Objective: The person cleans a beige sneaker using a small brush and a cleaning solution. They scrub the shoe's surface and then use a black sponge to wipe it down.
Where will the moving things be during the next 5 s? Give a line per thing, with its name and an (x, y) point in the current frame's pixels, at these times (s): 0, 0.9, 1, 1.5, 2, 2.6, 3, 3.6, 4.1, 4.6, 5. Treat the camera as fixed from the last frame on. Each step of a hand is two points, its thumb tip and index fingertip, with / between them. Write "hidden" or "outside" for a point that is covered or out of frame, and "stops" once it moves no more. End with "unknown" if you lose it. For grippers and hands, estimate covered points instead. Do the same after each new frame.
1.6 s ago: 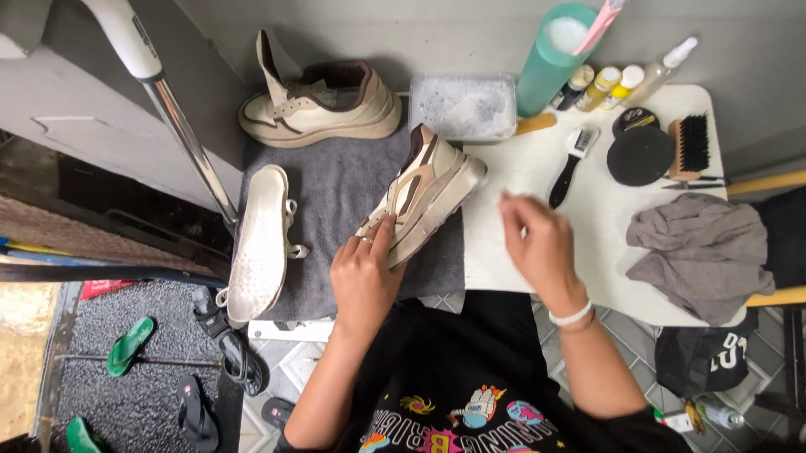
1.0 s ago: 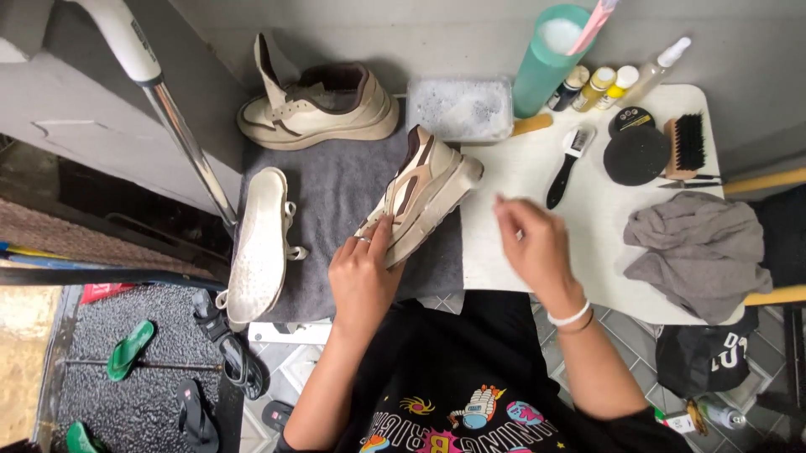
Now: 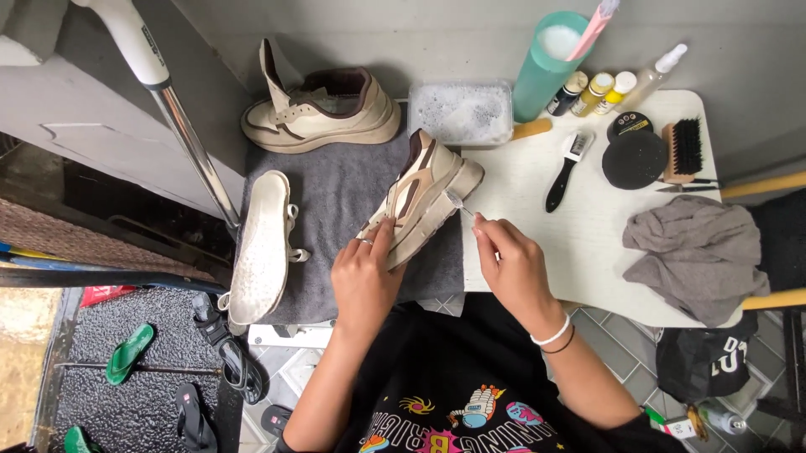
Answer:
white toothbrush: (474, 218) (459, 243) (492, 212) (508, 184) (492, 213) (499, 210) (486, 213) (503, 165) (538, 144) (526, 139) (524, 145)
right hand: (478, 229)/(472, 233) (460, 256)/(455, 250) (496, 225)/(488, 218) (520, 193)/(514, 193) (501, 220)/(494, 224) (501, 218)/(495, 214) (488, 225)/(481, 220) (510, 190)/(504, 173) (540, 161)/(540, 150) (528, 150)/(527, 140) (520, 162)/(528, 146)

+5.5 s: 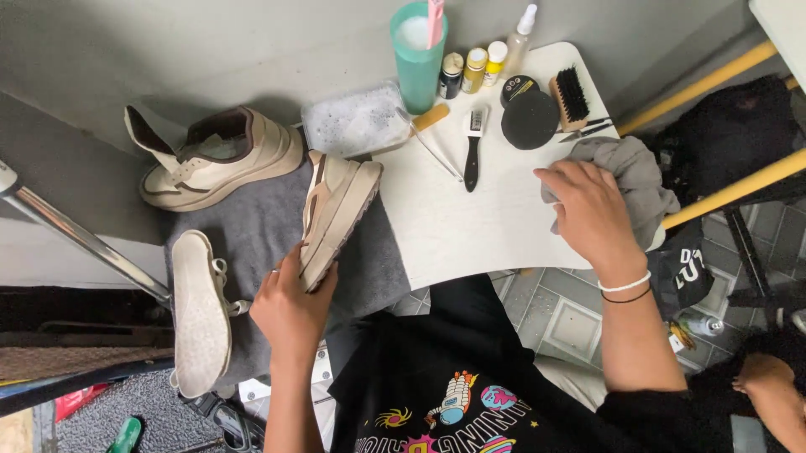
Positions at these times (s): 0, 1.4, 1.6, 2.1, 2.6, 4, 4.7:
beige sneaker with brown trim: (334, 214) (369, 244) (370, 243) (356, 236) stops
round black sponge: (530, 121) (534, 122) (541, 123) (467, 169) (392, 194) (411, 202) (370, 305)
crumpled gray cloth: (620, 186) (590, 203) stops
left hand: (332, 265)/(303, 247) (349, 303)/(329, 273) (350, 300)/(329, 274) (342, 292)/(327, 273) stops
right hand: (558, 205)/(539, 179) (539, 130)/(551, 118) (550, 121)/(568, 111) (487, 175)/(492, 164) (410, 188)/(381, 185) (414, 199)/(393, 192) (373, 297)/(352, 294)

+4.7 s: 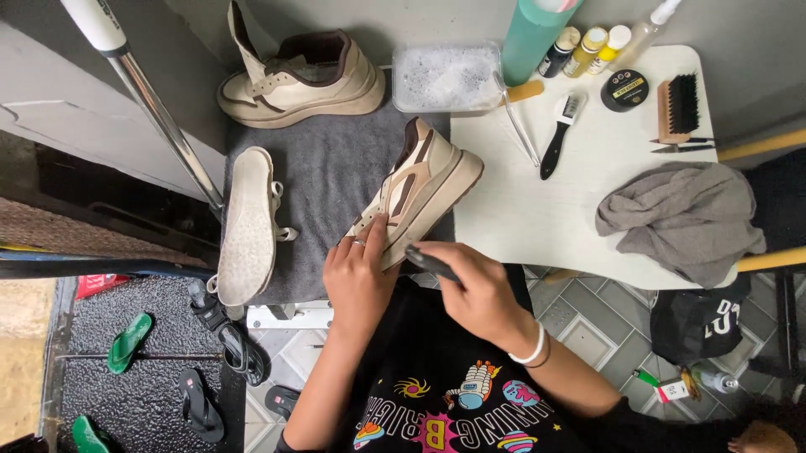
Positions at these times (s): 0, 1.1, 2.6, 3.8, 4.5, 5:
round black sponge: (432, 264) (474, 177) (450, 227) (528, 200) (664, 92) (635, 90)
left hand: (392, 249)/(383, 219) (390, 252)/(383, 219) (388, 248)/(378, 217) (391, 247)/(378, 219) (408, 242)/(382, 208) (423, 240)/(385, 195)
right hand: (434, 258)/(416, 249) (485, 173)/(469, 161) (463, 226)/(444, 216) (541, 192)/(547, 174) (692, 72)/(695, 58) (662, 63)/(687, 44)

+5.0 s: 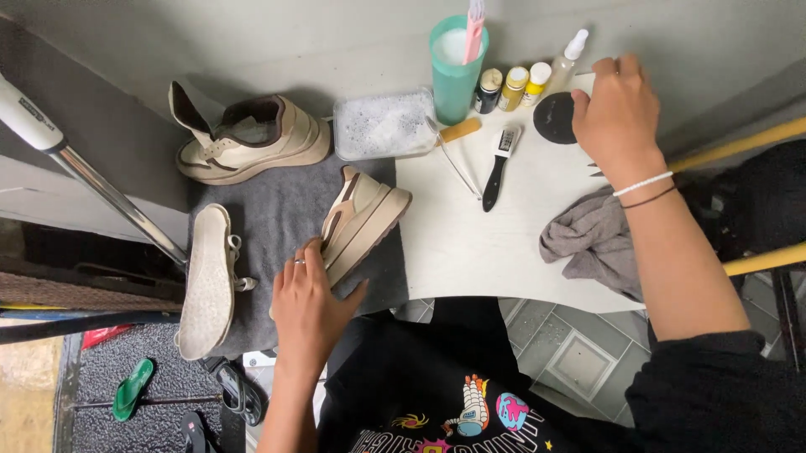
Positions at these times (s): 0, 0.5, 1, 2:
beige sneaker with brown trim: (359, 224) (352, 221) (352, 228) (321, 230)
crumpled gray cloth: (596, 239) (596, 239) (613, 234) (592, 231)
left hand: (365, 282)/(321, 244) (374, 292)/(315, 226) (348, 240)/(315, 195) (334, 192)/(276, 221)
right hand: (579, 93)/(599, 74) (531, 164)/(533, 182) (650, 251)/(669, 239) (636, 221)/(642, 238)

